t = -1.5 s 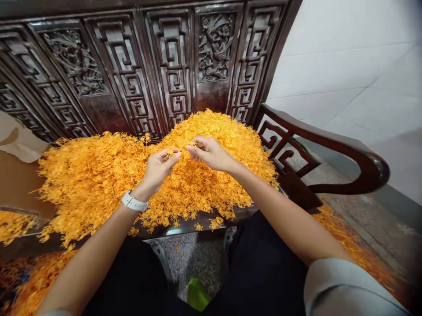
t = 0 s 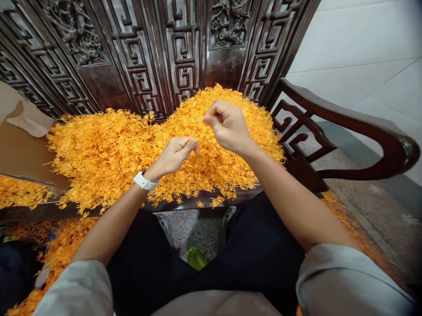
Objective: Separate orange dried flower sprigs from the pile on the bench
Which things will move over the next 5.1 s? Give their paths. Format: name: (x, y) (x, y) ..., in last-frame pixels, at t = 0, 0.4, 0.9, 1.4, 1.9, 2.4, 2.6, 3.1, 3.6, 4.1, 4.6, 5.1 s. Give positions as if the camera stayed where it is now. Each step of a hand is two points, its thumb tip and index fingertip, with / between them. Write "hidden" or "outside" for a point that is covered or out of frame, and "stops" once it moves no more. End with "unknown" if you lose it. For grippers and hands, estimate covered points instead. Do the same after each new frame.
thin branched orange flower stem: (196, 151) (164, 110) (155, 83) (175, 98) (174, 105) (170, 105) (164, 104) (150, 98) (143, 95) (158, 103) (183, 95) (184, 83)
left hand: (199, 146)/(197, 159) (163, 115)/(177, 135) (164, 69)/(187, 73) (194, 115)/(190, 120) (187, 109)/(188, 121) (174, 98)/(184, 109) (169, 94)/(179, 104) (165, 94)/(177, 103) (168, 97)/(168, 104) (186, 104)/(186, 104) (208, 123)/(205, 104) (213, 121)/(209, 110)
right hand: (223, 91)/(224, 107) (251, 97)/(252, 93) (189, 142)/(190, 131) (213, 115)/(206, 125) (210, 116)/(209, 119) (196, 133)/(197, 121) (192, 135)/(200, 134) (201, 134)/(209, 140) (203, 138)/(212, 143) (196, 125)/(198, 119) (216, 110)/(206, 131) (212, 113)/(211, 126)

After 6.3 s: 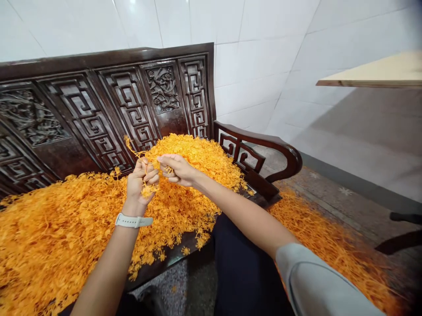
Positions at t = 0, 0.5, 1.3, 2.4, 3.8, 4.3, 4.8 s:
thin branched orange flower stem: (138, 155) (68, 155) (135, 161) (171, 132) (158, 140) (174, 132) (174, 133)
left hand: (151, 170)/(143, 166) (78, 161)/(76, 160) (150, 165)/(155, 167) (166, 162)/(160, 151) (168, 153)/(169, 162) (155, 153)/(162, 160) (190, 168)/(184, 179)
right hand: (156, 157)/(166, 163) (200, 125)/(202, 135) (150, 171)/(157, 178) (180, 140)/(184, 146) (170, 150)/(174, 156) (178, 136)/(183, 149) (177, 140)/(182, 149)

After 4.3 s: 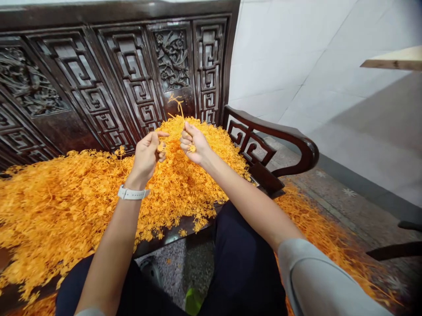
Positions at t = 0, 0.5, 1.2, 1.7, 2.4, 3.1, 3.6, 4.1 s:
thin branched orange flower stem: (181, 111) (180, 112) (161, 110) (150, 107) (138, 128) (138, 134) (109, 130) (132, 112)
left hand: (158, 132)/(165, 142) (196, 152)/(188, 163) (160, 142)/(149, 133) (159, 134)/(156, 137) (155, 133)/(159, 144) (153, 136)/(147, 145) (119, 133)/(125, 141) (163, 138)/(163, 145)
right hand: (184, 115)/(189, 130) (183, 121)/(188, 131) (182, 118)/(183, 127) (181, 118)/(181, 125) (163, 137)/(169, 142) (170, 126)/(184, 137) (173, 131)/(180, 125) (158, 140)/(160, 141)

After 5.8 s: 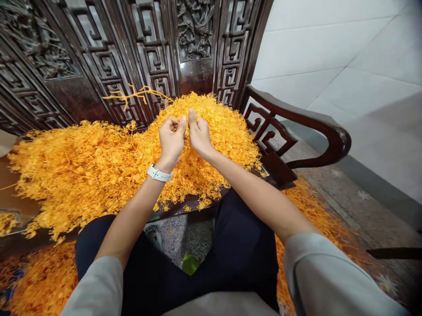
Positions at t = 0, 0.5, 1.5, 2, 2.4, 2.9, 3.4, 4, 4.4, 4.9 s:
thin branched orange flower stem: (153, 93) (127, 101) (117, 109) (144, 114) (144, 118) (127, 118) (138, 112) (148, 121) (164, 132) (152, 126)
left hand: (186, 117)/(183, 126) (164, 116)/(163, 120) (133, 109)/(136, 118) (162, 115)/(165, 124) (152, 115)/(160, 130) (141, 115)/(144, 127) (160, 120)/(154, 113) (184, 123)/(177, 129) (179, 121)/(176, 131) (176, 118)/(176, 125)
right hand: (191, 107)/(186, 126) (163, 121)/(165, 138) (176, 130)/(187, 109) (172, 124)/(177, 135) (191, 107)/(191, 119) (198, 108)/(204, 120) (171, 124)/(174, 128) (179, 116)/(186, 132) (184, 113)/(184, 135) (183, 104)/(184, 128)

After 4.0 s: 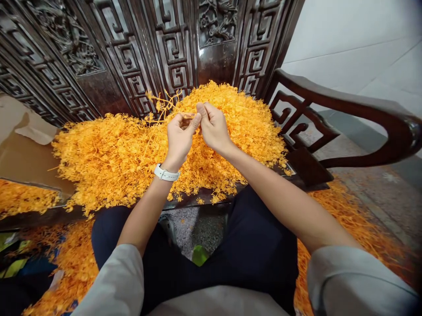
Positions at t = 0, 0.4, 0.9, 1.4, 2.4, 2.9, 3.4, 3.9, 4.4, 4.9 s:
thin branched orange flower stem: (165, 110) (181, 121) (169, 115) (181, 95) (150, 108) (146, 113) (159, 104) (213, 155) (201, 160) (189, 133)
left hand: (201, 112)/(194, 119) (197, 109)/(193, 120) (194, 106)/(193, 115) (183, 107)/(183, 114) (173, 115)/(163, 117) (180, 113)/(170, 113) (189, 120)/(185, 118) (193, 140)/(197, 141) (180, 135)/(176, 139) (173, 101)/(160, 92)
right hand: (197, 104)/(203, 122) (202, 100)/(201, 125) (201, 90)/(202, 118) (224, 72)/(220, 109) (157, 180)/(157, 187) (191, 119)/(194, 110) unknown

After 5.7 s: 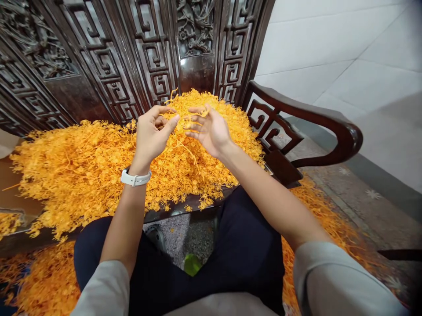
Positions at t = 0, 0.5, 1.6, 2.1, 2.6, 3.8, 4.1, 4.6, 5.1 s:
thin branched orange flower stem: (181, 133) (199, 145) (161, 133) (321, 169) hidden hidden hidden hidden hidden
full orange flower sprig: hidden hidden hidden hidden (134, 133) (134, 133) (125, 115) (124, 79) hidden
left hand: (180, 117)/(176, 114) (200, 136)/(191, 143) (157, 101)/(162, 102) (196, 174)/(203, 145) (151, 182)/(150, 180) (142, 164)/(144, 161) (149, 164)/(150, 161) (149, 167)/(151, 169) (145, 158)/(145, 148)
right hand: (205, 97)/(191, 111) (217, 90)/(203, 106) unknown

